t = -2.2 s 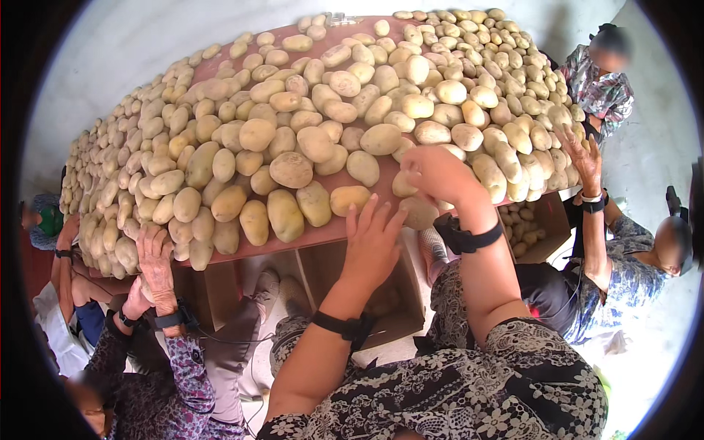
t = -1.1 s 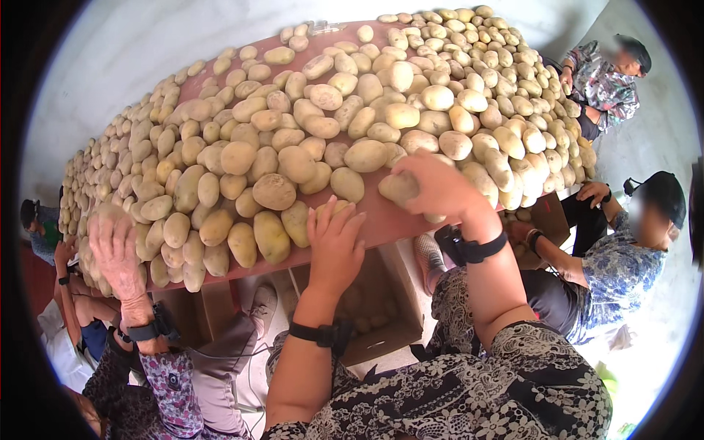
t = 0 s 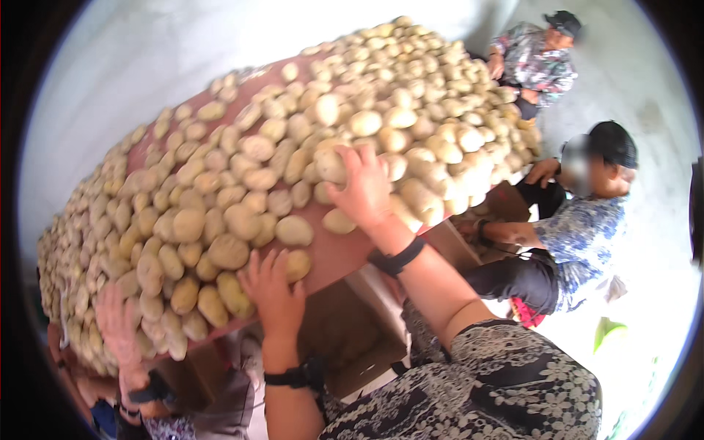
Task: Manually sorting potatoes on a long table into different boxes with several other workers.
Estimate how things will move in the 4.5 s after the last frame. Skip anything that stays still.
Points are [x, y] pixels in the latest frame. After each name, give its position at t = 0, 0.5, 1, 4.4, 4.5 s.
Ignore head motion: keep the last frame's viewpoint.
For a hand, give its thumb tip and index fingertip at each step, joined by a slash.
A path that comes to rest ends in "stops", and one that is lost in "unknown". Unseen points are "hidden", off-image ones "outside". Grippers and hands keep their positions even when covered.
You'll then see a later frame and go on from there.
blemished pale brown potato: [330, 163] [356, 164] [347, 170] [348, 179] [348, 179]
left hand: [299, 284]/[287, 254] [297, 283]/[282, 250] [298, 283]/[283, 250] [317, 283]/[304, 261] [304, 282]/[288, 258]
right hand: [331, 187]/[339, 148] [346, 203]/[343, 190] [351, 188]/[344, 166] [320, 268]/[309, 241] [324, 257]/[315, 233]

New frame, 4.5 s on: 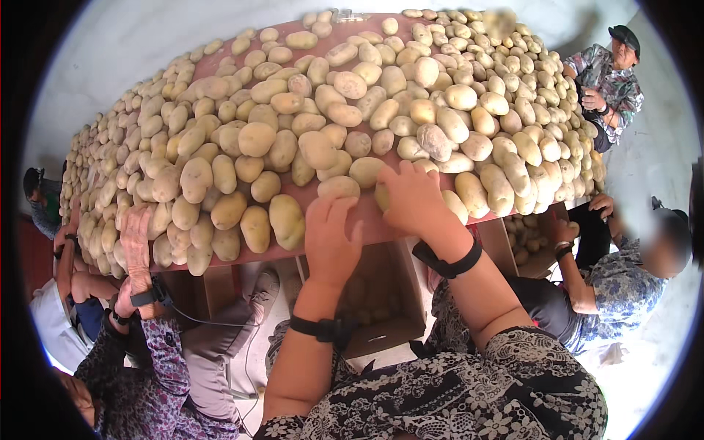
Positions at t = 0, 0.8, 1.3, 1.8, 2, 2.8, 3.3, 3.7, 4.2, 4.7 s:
small yellow potato: hidden [361, 207] [362, 208] [363, 209] [360, 210] [314, 209] [294, 200] [291, 192] [305, 205] [305, 214]
left hand: [359, 230]/[353, 200] [364, 227]/[354, 208] [362, 229]/[355, 200] [362, 230]/[355, 201] [358, 230]/[353, 201] [331, 227]/[312, 192] [313, 209]/[294, 182] [308, 214]/[301, 186] [313, 216]/[306, 195] [291, 212]/[282, 193]
right hand: [386, 211]/[385, 184] [376, 187]/[371, 174] [450, 213]/[445, 200] [447, 196]/[448, 173] [452, 196]/[446, 176] [369, 212]/[358, 199] [364, 201]/[343, 172] [321, 194]/[311, 162] [353, 160]/[347, 148] [404, 163]/[402, 155]

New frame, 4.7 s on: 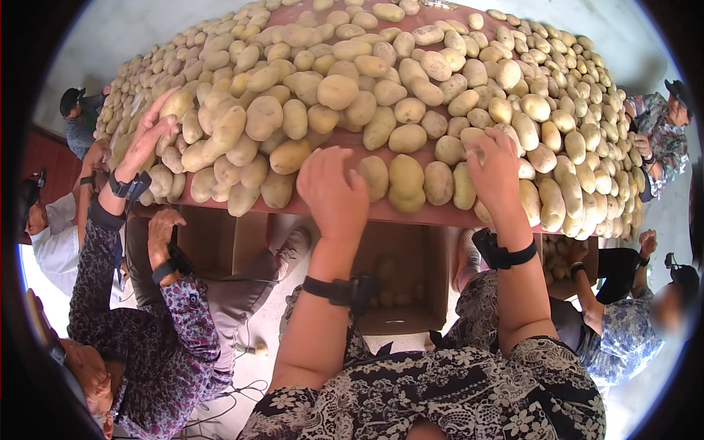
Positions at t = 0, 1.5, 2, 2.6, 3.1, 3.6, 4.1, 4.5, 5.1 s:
long pale potato: [361, 109] [361, 109] [361, 109] [298, 132] [301, 144] [354, 161] [432, 133] [439, 114] [439, 114]
round golden potato: [338, 91] [338, 91] [338, 91] [338, 91] [338, 91] [338, 91] [338, 91] [338, 91] [383, 141]
oval tan potato: [264, 117] [264, 117] [264, 117] [264, 117] [264, 117] [264, 117] [264, 117] [331, 116] [352, 117]
left hand: [354, 174]/[351, 153] [324, 164]/[302, 139] [308, 151]/[282, 139] [294, 148]/[281, 148] [280, 146]/[278, 152] [330, 150]/[329, 152] [325, 146]/[322, 137] [345, 157]/[330, 126] [349, 154]/[340, 134]
right hand: [473, 155]/[473, 147] [401, 182]/[396, 169] [403, 185]/[397, 171] [403, 184]/[398, 172] [400, 187]/[395, 174] [393, 189]/[390, 157] [429, 148]/[443, 116] [397, 170]/[393, 135] [384, 175]/[375, 144]

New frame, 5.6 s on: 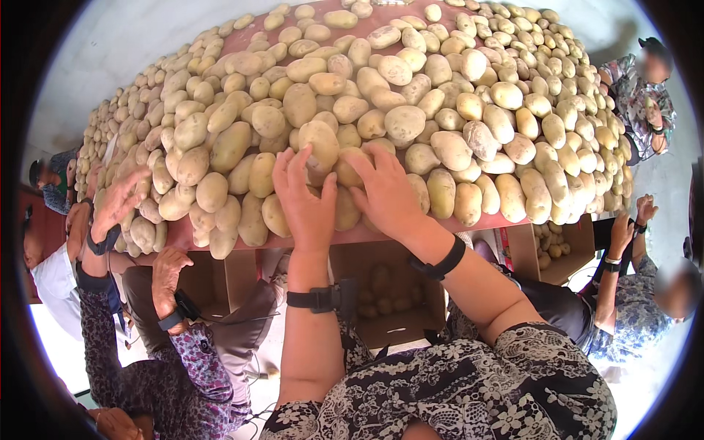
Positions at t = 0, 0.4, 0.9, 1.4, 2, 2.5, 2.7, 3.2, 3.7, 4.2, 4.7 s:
round golden potato: [351, 167] [353, 167] [444, 108] stops
oval tan potato: [318, 147] [314, 150] [339, 149] [360, 167] [387, 166] [385, 168] [384, 167] [385, 165] [383, 164] [385, 166] [391, 180]
orange-yellow oval potato: [263, 174] [263, 174] [263, 174] [263, 174] [264, 172] [273, 175] [274, 173] [355, 166] [361, 168] stops
left hand: [324, 176]/[304, 146] [329, 173]/[291, 143] [341, 177]/[310, 142] [360, 174]/[341, 156] [278, 188]/[245, 163] [279, 188]/[255, 169] [279, 186]/[254, 167] [341, 180]/[320, 154] [235, 193]/[195, 185] [231, 198]/[196, 193] [294, 206]/[280, 181]
right hand: [355, 190]/[348, 159] [357, 191]/[352, 154] [447, 131]/[458, 104] [381, 183]/[364, 146] [401, 178]/[394, 151] [395, 175]/[390, 156] [393, 176]/[387, 155] [397, 175]/[390, 152] [395, 176]/[388, 152] [393, 178]/[386, 154] [398, 190]/[389, 166]

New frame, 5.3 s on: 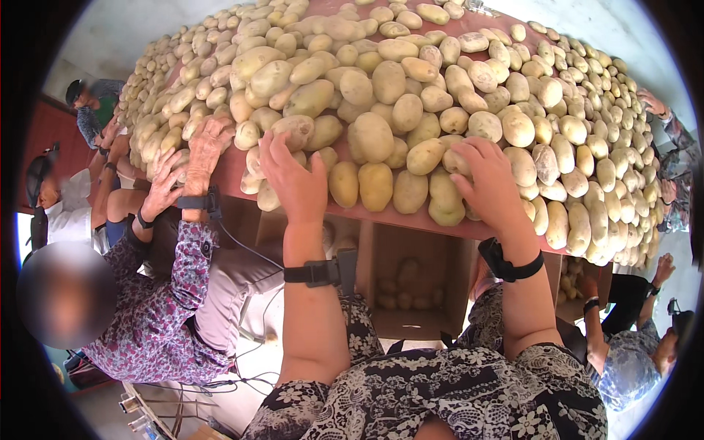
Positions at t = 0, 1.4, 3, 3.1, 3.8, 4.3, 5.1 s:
oval tan potato: [459, 162] [471, 156] stops
dark-spotted brown potato: [293, 132] [337, 124] stops
left hand: [315, 154]/[287, 130] [342, 135]/[329, 123] [459, 219]/[484, 173] [460, 221]/[485, 175] [458, 219]/[485, 176] [459, 220]/[486, 177] [463, 220]/[482, 183]
right hand: [458, 177]/[456, 148] [493, 159]/[494, 134] [478, 147]/[473, 127] [472, 145]/[471, 133] [484, 134]/[479, 113] [495, 139]/[505, 116] [494, 128]/[505, 117]

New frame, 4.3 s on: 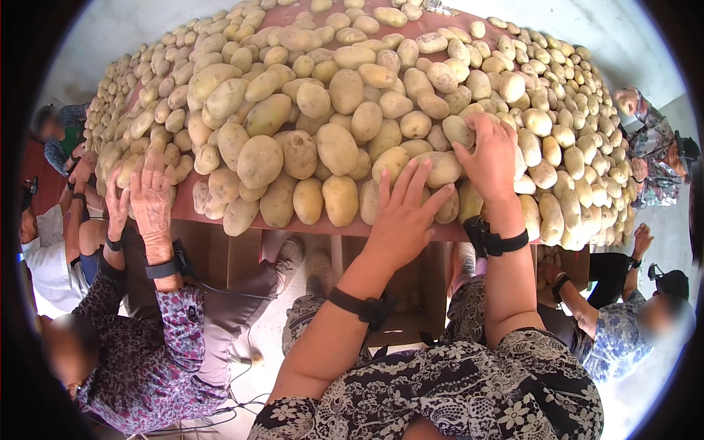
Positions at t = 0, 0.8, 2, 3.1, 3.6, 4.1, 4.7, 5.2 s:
long pale potato: [458, 132] [446, 134] [389, 136] stops
large round tan potato: [260, 161] [260, 161] [260, 161] [273, 170] [310, 162] [384, 174] [409, 173] [435, 129]
left hand: [429, 232]/[453, 189] [433, 231]/[449, 194] [433, 222]/[445, 189] [291, 174]/[243, 170] [334, 174]/[287, 151] [397, 190]/[376, 148] [405, 196]/[391, 152] [292, 171]/[274, 148]
right hand: [458, 147]/[468, 124] [458, 139]/[468, 126] [460, 147]/[463, 115] [459, 153]/[462, 122] [459, 154]/[461, 123] [460, 152]/[462, 121] [400, 198]/[409, 137] [442, 156]/[441, 118]

